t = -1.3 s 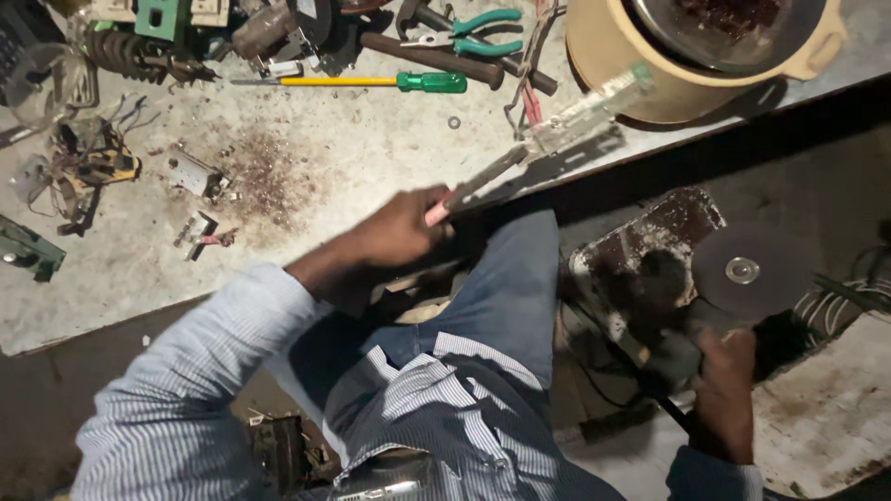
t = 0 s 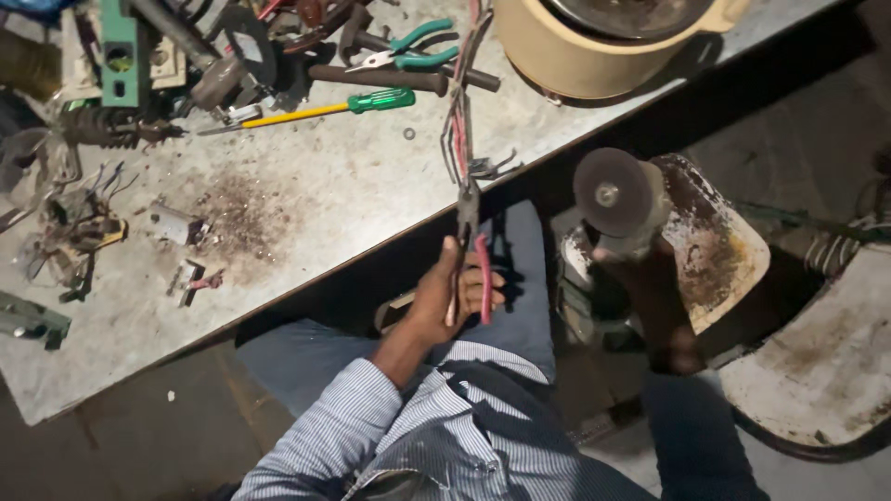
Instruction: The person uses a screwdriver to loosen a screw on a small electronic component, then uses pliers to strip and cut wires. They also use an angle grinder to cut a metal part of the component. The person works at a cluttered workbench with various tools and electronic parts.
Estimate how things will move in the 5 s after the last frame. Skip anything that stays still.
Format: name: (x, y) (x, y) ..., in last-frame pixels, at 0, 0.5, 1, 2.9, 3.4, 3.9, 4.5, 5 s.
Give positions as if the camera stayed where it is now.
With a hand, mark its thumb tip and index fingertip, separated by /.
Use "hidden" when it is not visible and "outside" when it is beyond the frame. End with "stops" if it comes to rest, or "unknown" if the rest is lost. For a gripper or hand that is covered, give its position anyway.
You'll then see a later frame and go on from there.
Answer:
red-handled pliers: (469, 244) (476, 245) (478, 231) (471, 220) (461, 243) (442, 258) (390, 238) (397, 239)
angle grinder: (624, 223) (758, 238) (883, 90) hidden hidden hidden hidden hidden
circuit board piece with metal bracket: (477, 156) (491, 159) (498, 143) (507, 143) (495, 179) (491, 187) (437, 166) (429, 173)
left hand: (447, 240)/(486, 260) (486, 285)/(484, 269) (498, 282)/(487, 260) (483, 270)/(468, 238) (461, 299)/(450, 274) (417, 317)/(438, 268) (391, 302)/(381, 234) (410, 303)/(374, 235)
right hand: (618, 251)/(622, 243) (786, 262)/(735, 244) (847, 122)/(847, 117) unknown

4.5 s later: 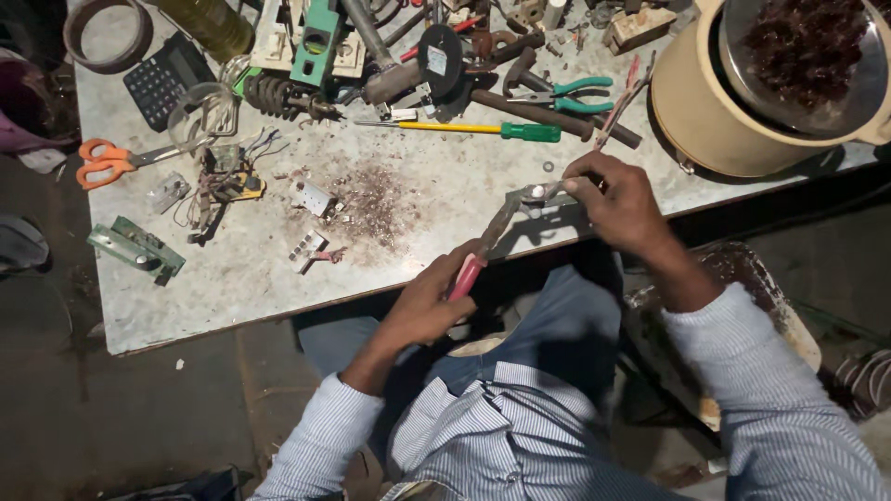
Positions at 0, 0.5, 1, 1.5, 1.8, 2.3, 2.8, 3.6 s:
red-handled pliers: (483, 246) (489, 250) (503, 259) (506, 262) (489, 259) (480, 231) (496, 231) (492, 240)
circuit board piece with metal bracket: (547, 193) (532, 198) (540, 197) (549, 204) (539, 212) (556, 226) (551, 242) (551, 256)
left hand: (468, 306)/(475, 241) (485, 312)/(467, 240) (495, 319)/(477, 249) (493, 318)/(484, 250) (469, 298)/(478, 242) (471, 236)/(452, 219) (487, 238)/(471, 215) (486, 247)/(475, 226)
right hand: (569, 182)/(568, 179) (550, 208)/(550, 201) (546, 215)/(549, 202) (543, 224)/(547, 209) (548, 227)/(554, 215) (621, 242)/(625, 227) (869, 230)/(889, 230) outside

